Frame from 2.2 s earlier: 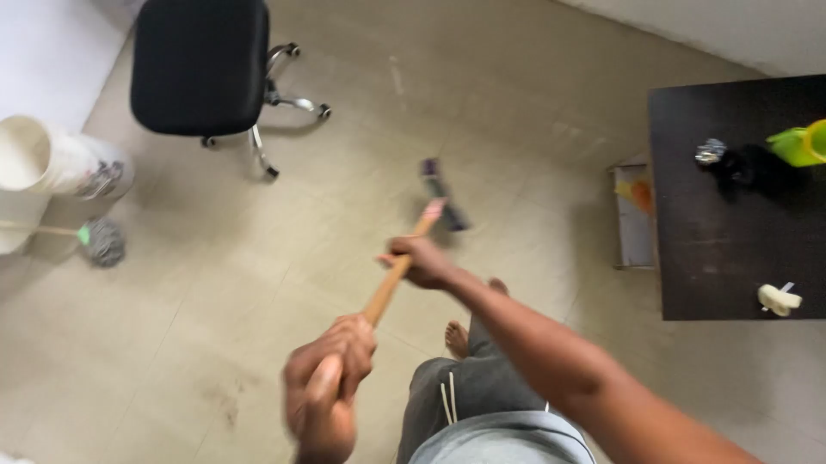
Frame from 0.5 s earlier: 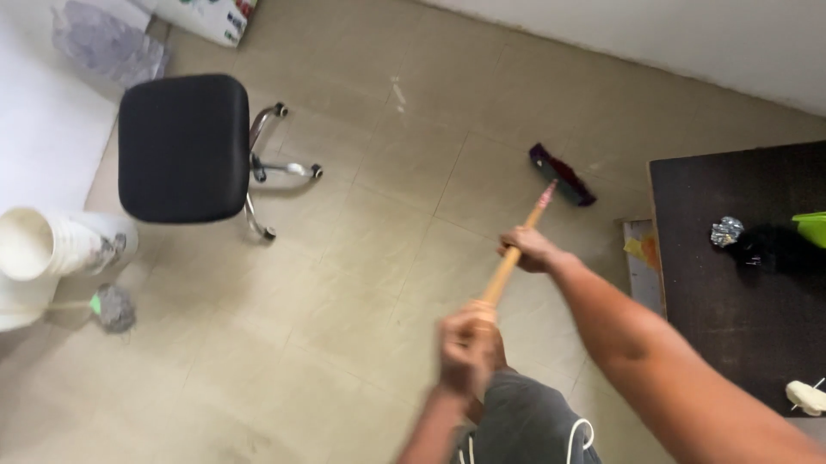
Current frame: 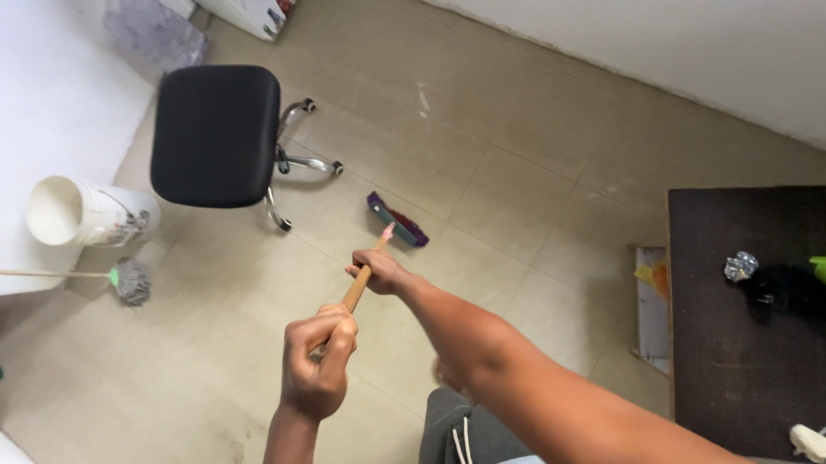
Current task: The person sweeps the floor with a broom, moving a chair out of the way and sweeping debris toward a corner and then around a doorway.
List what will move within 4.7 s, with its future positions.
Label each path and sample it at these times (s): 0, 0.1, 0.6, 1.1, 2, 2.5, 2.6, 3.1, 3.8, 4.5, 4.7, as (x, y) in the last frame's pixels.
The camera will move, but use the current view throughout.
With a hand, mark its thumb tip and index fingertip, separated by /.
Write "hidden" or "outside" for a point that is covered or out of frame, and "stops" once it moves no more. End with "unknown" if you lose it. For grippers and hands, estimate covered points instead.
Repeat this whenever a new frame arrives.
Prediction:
wooden-handled broom with purple head: (368, 267) (365, 266) (515, 221) (308, 212) (548, 111) (435, 59) (407, 47) (614, 51) (563, 10) (306, 98) (258, 142)
left hand: (340, 325)/(338, 350) (310, 342)/(311, 371) (451, 283)/(455, 294) (257, 218)/(252, 245) (493, 127)/(478, 153) outside/(424, 35) outside/(458, 13) (569, 14)/(575, 34) outside (228, 41)/(235, 72) (145, 103)/(154, 140)
right hand: (344, 272)/(360, 273) (342, 275)/(358, 273) (498, 232)/(507, 229) (304, 226)/(308, 226) (519, 142)/(535, 148) (387, 111)/(395, 124) (382, 113)/(391, 121) (574, 87)/(581, 95) (536, 40)/(542, 52) (297, 135)/(306, 141) (258, 178)/(274, 182)

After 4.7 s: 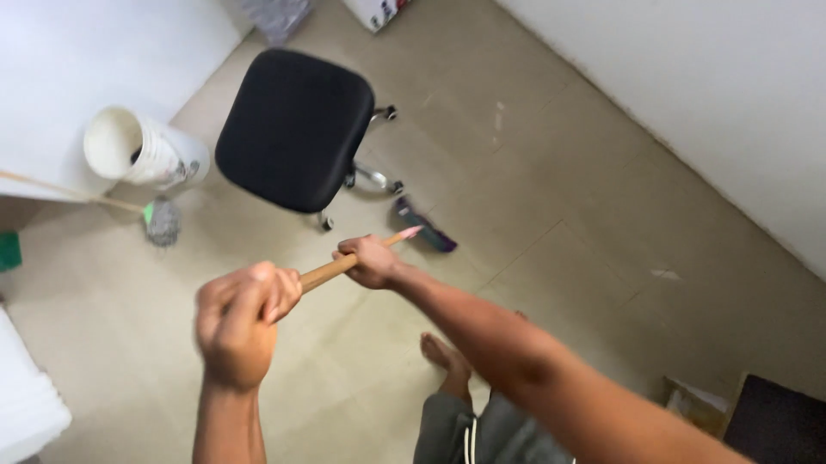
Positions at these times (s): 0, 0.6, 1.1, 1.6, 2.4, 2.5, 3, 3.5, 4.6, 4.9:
wooden-handled broom with purple head: (356, 259) (291, 324) (195, 312) (225, 271) (252, 288) (265, 287) (344, 285) (422, 243) (534, 250) (538, 234)
black wheeled office chair: (297, 131) (297, 131) (297, 131) (309, 139) (455, 187) (480, 198) (612, 208) (653, 209) (756, 265) (756, 265)
left hand: (268, 270)/(264, 313) (158, 386)/(166, 417) (188, 294)/(203, 298) (217, 259)/(232, 261) (229, 287)/(237, 288) (248, 282)/(257, 284) (340, 274)/(348, 280) (416, 235)/(423, 238) (476, 280)/(507, 255) (471, 228)/(462, 274)
right hand: (334, 258)/(348, 263) (296, 319)/(307, 327) (298, 265)/(299, 250) (322, 186)/(350, 193) (464, 248)/(474, 231) (426, 287)/(429, 255) (534, 289)/(547, 271) (560, 232)/(582, 203) (497, 269)/(513, 229) (501, 233)/(505, 222)

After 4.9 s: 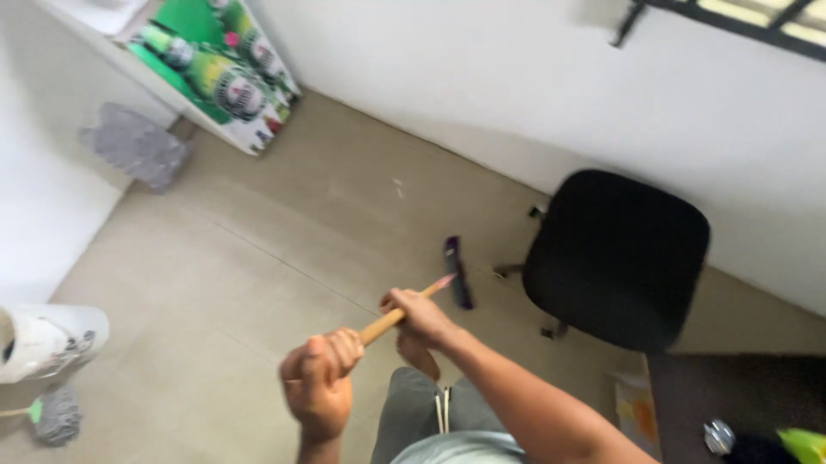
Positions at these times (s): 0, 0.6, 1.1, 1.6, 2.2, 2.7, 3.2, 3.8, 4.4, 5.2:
wooden-handled broom with purple head: (400, 312) (422, 185) (372, 123) (267, 183) (278, 295) (137, 423) (274, 374) outside outside outside
left hand: (311, 342)/(324, 380) (350, 184)/(372, 211) (276, 111)/(300, 131) (129, 154)/(169, 182) (166, 346)/(191, 370) outside (146, 441)/(183, 453) outside outside outside
right hand: (387, 315)/(386, 305) (426, 202)/(416, 197) (379, 157)/(372, 154) (267, 223)/(261, 220) (301, 306)/(301, 305) (190, 420)/(176, 421) (307, 371)/(307, 369) (159, 455)/(160, 446) outside outside

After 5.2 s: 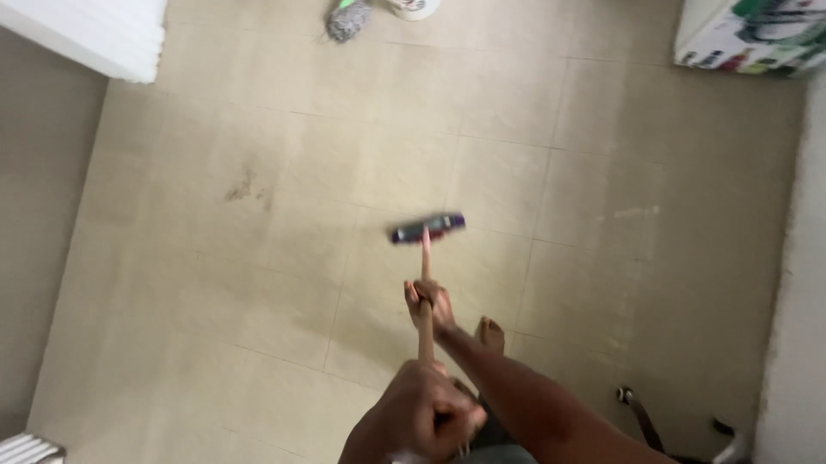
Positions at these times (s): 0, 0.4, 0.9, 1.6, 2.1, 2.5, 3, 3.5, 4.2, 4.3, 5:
wooden-handled broom with purple head: (426, 296) (348, 271) (370, 362) (397, 262) (537, 232) (430, 97) (421, 20) (637, 64) outside outside outside
left hand: (471, 419)/(436, 428) (353, 345)/(339, 375) (383, 442)/(352, 463) (374, 326)/(373, 366) (481, 227)/(480, 248) (397, 49)/(386, 82) outside/(435, 7) (569, 3)/(562, 23) outside outside outside
right hand: (407, 284)/(421, 298) (337, 274)/(354, 269) (353, 355)/(371, 365) (382, 274)/(388, 263) (514, 230)/(525, 236) (411, 118)/(417, 128) (388, 72)/(400, 71) (591, 94)/(603, 99) (436, 26)/(444, 34) (473, 19)/(482, 28) (808, 78)/(817, 80)

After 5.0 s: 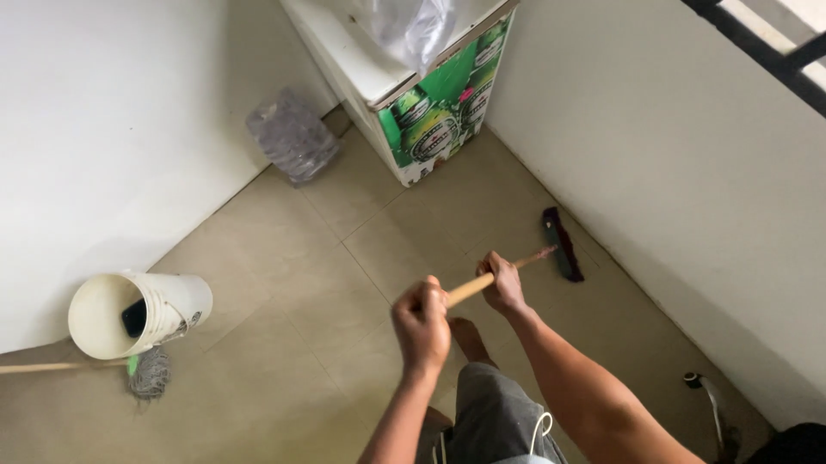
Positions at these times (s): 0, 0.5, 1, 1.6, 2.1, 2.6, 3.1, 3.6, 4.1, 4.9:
wooden-handled broom with purple head: (490, 277) (436, 185) (324, 313) outside outside outside outside outside outside outside
left hand: (436, 285)/(443, 313) (382, 200)/(391, 227) (222, 383)/(242, 404) outside outside outside outside outside outside outside
right hand: (483, 270)/(489, 272) (427, 192)/(433, 190) (325, 312)/(330, 313) outside outside outside outside outside outside outside

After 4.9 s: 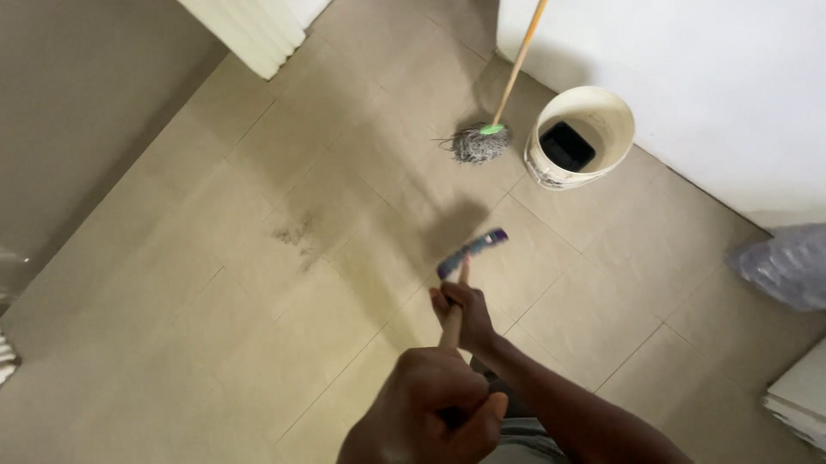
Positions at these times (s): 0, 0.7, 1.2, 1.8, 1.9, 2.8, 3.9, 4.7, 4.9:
wooden-handled broom with purple head: (457, 307) (439, 236) (441, 223) (581, 324) (604, 342) (533, 226) (438, 180) (485, 89) (501, 51)
left hand: (494, 411)/(450, 429) (438, 245)/(426, 259) (449, 237)/(436, 262) (504, 260)/(504, 286) (541, 294)/(544, 314) (507, 194)/(506, 244) (442, 148)/(403, 171) outside outside
right hand: (433, 294)/(449, 312) (416, 226)/(430, 244) (419, 238)/(418, 222) (553, 305)/(561, 298) (583, 327)/(588, 321) (487, 228)/(484, 218) (416, 176)/(416, 170) (479, 80)/(491, 78) (489, 58)/(495, 58)

